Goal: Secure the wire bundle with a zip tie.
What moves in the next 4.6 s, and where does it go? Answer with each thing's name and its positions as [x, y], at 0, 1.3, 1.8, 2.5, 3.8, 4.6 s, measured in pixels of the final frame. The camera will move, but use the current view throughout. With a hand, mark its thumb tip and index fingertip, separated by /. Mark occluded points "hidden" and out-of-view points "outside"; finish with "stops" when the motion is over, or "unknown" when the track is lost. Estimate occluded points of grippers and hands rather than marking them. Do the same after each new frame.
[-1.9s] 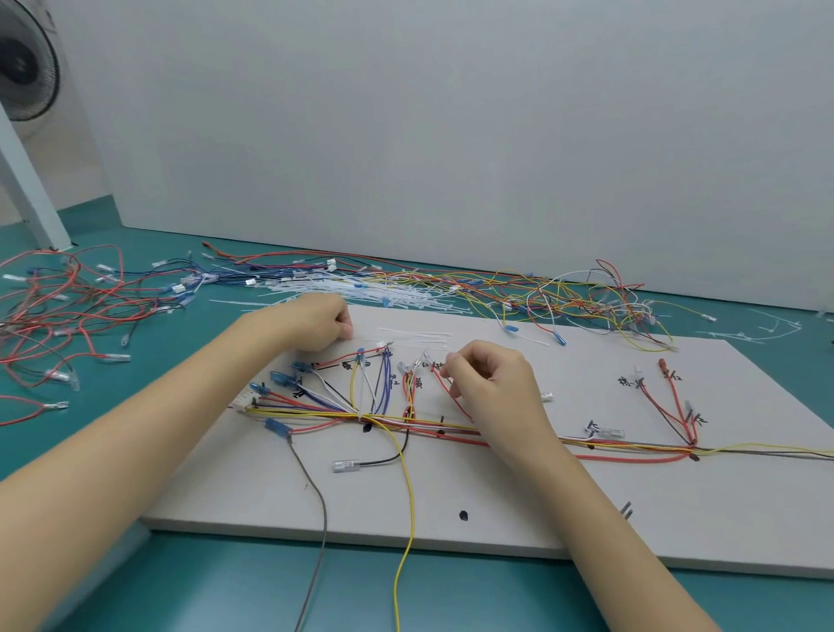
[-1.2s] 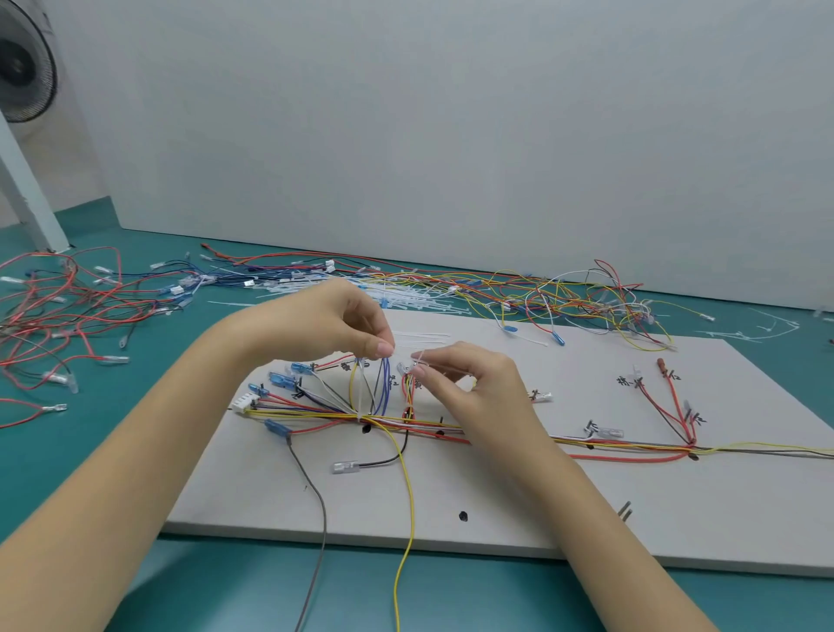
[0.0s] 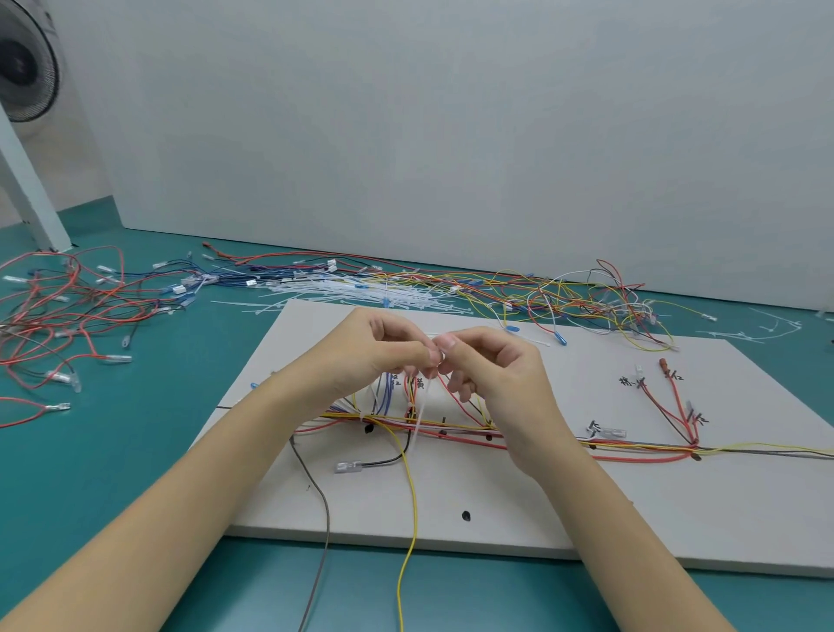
white zip tie: [426, 391] [433, 465] [419, 459] [416, 435] [498, 327] [506, 318]
yellow wire: [414, 521] [411, 520] [364, 536] [342, 525] [431, 369] [412, 367]
brown wire: [326, 541] [327, 540] [356, 536] [422, 532] [418, 366] [412, 357]
left hand: [435, 358]/[440, 364] [308, 484]/[352, 482] [362, 477]/[370, 478] [395, 443]/[393, 444] [393, 378]/[370, 390] [349, 350]/[345, 366]
right hand: [442, 339]/[432, 346] [416, 398]/[413, 404] [407, 403]/[414, 417] [406, 391]/[413, 407] [495, 328]/[500, 340] [507, 327]/[507, 339]

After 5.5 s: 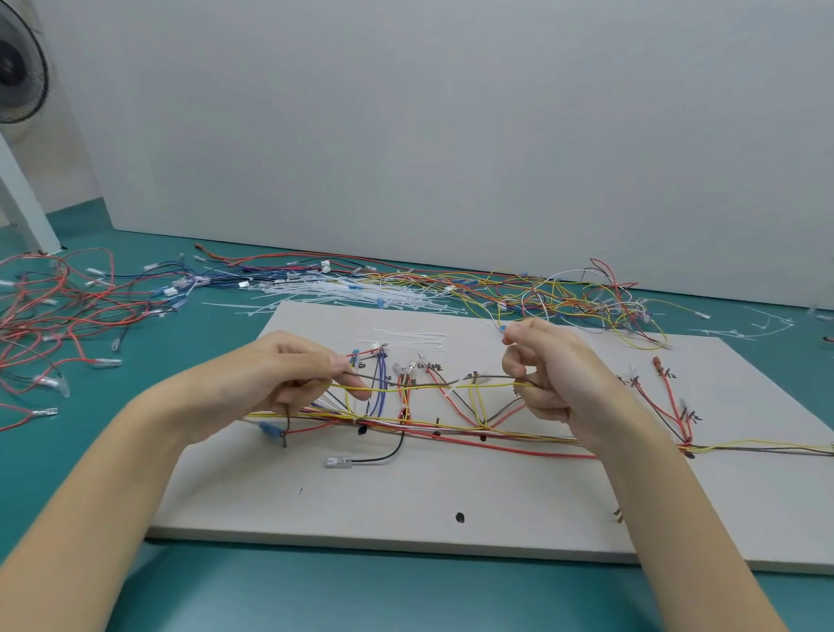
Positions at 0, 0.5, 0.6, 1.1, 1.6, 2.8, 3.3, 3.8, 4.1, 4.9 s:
white zip tie: [503, 334] [499, 433] [508, 430] [497, 440] [488, 444] [498, 425] [485, 424] [485, 427] [481, 414] [460, 399]
yellow wire: [417, 386] [422, 431] [423, 432] [405, 476] [448, 465] [317, 504] [327, 510] [324, 513] [325, 516] [316, 498]
brown wire: [417, 383] [422, 425] [423, 427] [405, 455] [288, 464] [311, 505] [327, 510] [330, 509] [329, 514] [322, 491]
left hand: [352, 357]/[361, 394] [372, 405]/[394, 420] [371, 410]/[384, 428] [366, 443]/[351, 461] [474, 424]/[487, 428] [474, 438]/[471, 452] [467, 483]/[462, 494] [446, 476]/[468, 410] [433, 503]/[442, 499] [431, 519]/[434, 450]
right hand: [508, 331]/[507, 340] [514, 374]/[518, 389] [524, 377]/[528, 391] [512, 380]/[518, 398] [499, 382]/[507, 394] [520, 382]/[520, 394] [507, 369]/[504, 382] [498, 367]/[497, 381] [495, 368]/[490, 380] [480, 359]/[473, 363]

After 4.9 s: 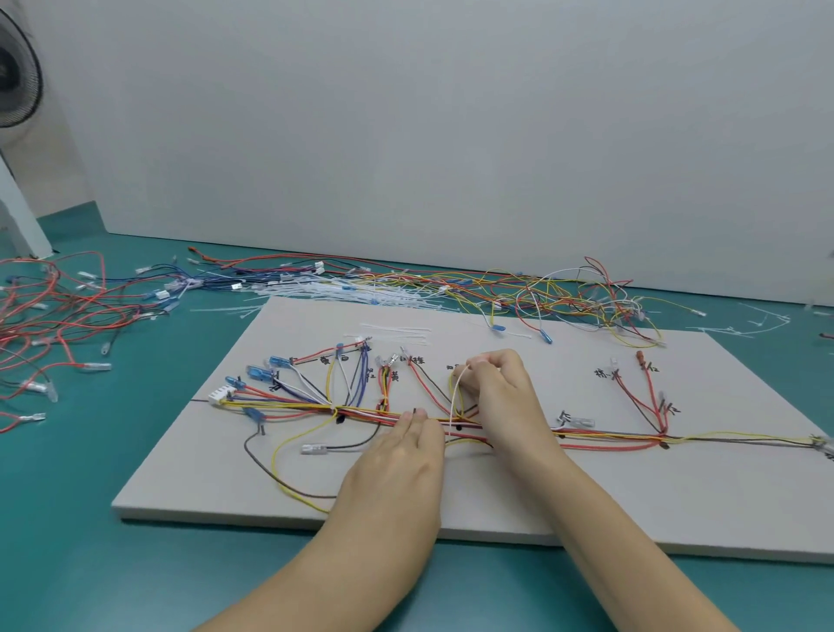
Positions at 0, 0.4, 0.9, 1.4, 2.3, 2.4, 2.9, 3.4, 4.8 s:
white zip tie: [453, 400] [413, 379] hidden hidden hidden hidden hidden hidden hidden
yellow wire: [306, 502] [258, 460] [279, 454] [310, 460] [321, 462] [320, 462] [318, 467] [353, 474] [358, 461]
brown wire: [313, 495] [274, 449] [312, 429] [329, 442] [332, 450] [330, 450] [334, 459] [363, 457] [371, 434]
white wire harness board: [487, 431] [440, 410] stops
left hand: [423, 522]/[426, 452] [366, 415]/[380, 417] [441, 397]/[440, 426] [464, 444]/[479, 452] [463, 393]/[463, 409] [464, 394]/[462, 409] [494, 410]/[503, 420] [517, 440]/[520, 452] [477, 460]/[496, 479]
right hand: [473, 359]/[466, 363] [433, 344]/[428, 345] [497, 344]/[487, 354] [537, 347]/[527, 351] [526, 346]/[519, 351] [530, 341]/[520, 348] [518, 335]/[510, 343] [577, 328]/[567, 332] [524, 338]/[514, 344]

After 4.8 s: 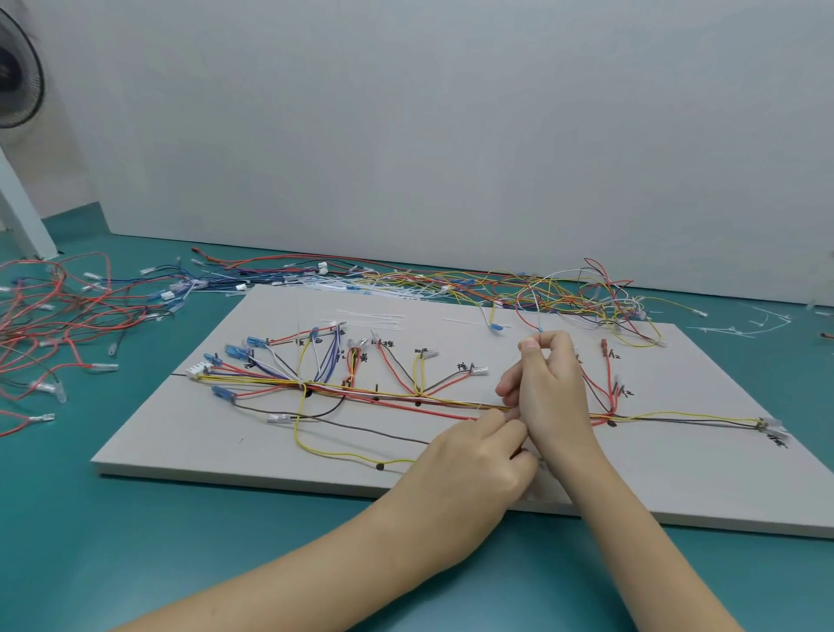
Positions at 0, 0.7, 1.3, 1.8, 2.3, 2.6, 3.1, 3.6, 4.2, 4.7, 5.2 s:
white zip tie: hidden hidden [471, 396] [456, 394] [403, 417] [386, 454] [388, 448] [393, 430] [390, 439] [370, 471] [374, 458]
yellow wire: [365, 460] [326, 458] [432, 464] [412, 451] [394, 449] [391, 451] [394, 452] [409, 461] [401, 467] [387, 458] [389, 458]
brown wire: [378, 434] [352, 435] [432, 456] [412, 447] [394, 444] [393, 450] [395, 450] [411, 459] [403, 465] [390, 457] [393, 458]
left hand: [483, 460]/[501, 478] [485, 450]/[499, 452] [423, 455]/[425, 456] [402, 451]/[404, 450] [381, 439]/[387, 440] [376, 442]/[392, 447] [393, 504]/[395, 469] [405, 447]/[397, 462] [396, 453]/[395, 461] [368, 447]/[384, 450] [349, 465]/[389, 462]
right hand: [529, 338]/[518, 345] [522, 350]/[513, 359] [493, 354]/[483, 359] [476, 352]/[475, 357] [410, 397]/[411, 401] [391, 408]/[392, 400] [395, 395]/[394, 396] [394, 393]/[392, 403] [390, 408]/[389, 414] [399, 404]/[398, 413] [400, 400]/[400, 408]

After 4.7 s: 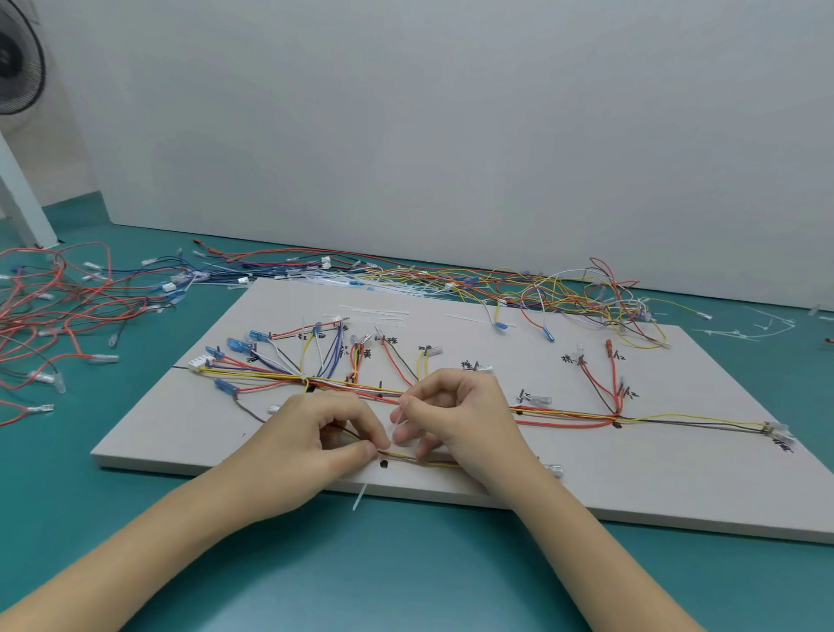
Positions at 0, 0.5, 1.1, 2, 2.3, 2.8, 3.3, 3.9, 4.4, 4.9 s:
white zip tie: [373, 469] [377, 456] [389, 440] stops
left hand: [372, 444]/[388, 448] [352, 462]/[393, 460] [386, 473]/[392, 467] [395, 430]/[387, 456] [393, 432]/[388, 458] [392, 431]/[388, 459] [393, 432]/[386, 458] [393, 430]/[393, 454] [397, 441]/[384, 435] [394, 415]/[386, 418]
right hand: [403, 401]/[402, 410] [404, 397]/[404, 405] [398, 392]/[395, 400] [389, 404]/[388, 411] [389, 404]/[389, 411] [388, 399]/[387, 413] [382, 402]/[383, 415] [380, 407]/[380, 419] [382, 419]/[387, 422] [384, 398]/[384, 413]

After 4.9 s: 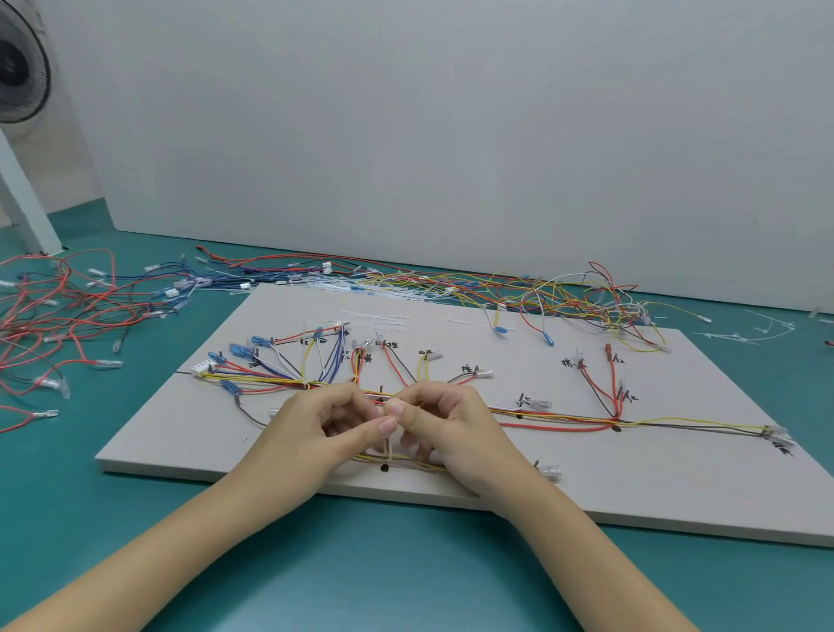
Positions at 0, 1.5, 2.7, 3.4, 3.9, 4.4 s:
brown wire: [394, 459] [396, 465] [398, 468] [376, 463] stops
white zip tie: hidden hidden hidden [364, 314] [358, 315] [382, 233]
left hand: [394, 419]/[386, 422] [390, 454]/[382, 451] [388, 468]/[378, 467] [333, 318]/[337, 315] [327, 308]/[330, 310] [350, 244]/[353, 245]
right hand: [384, 402]/[384, 417] [393, 397]/[380, 413] [394, 382]/[388, 387] [455, 359]/[436, 362] [462, 359]/[442, 361] [485, 341]/[471, 335]

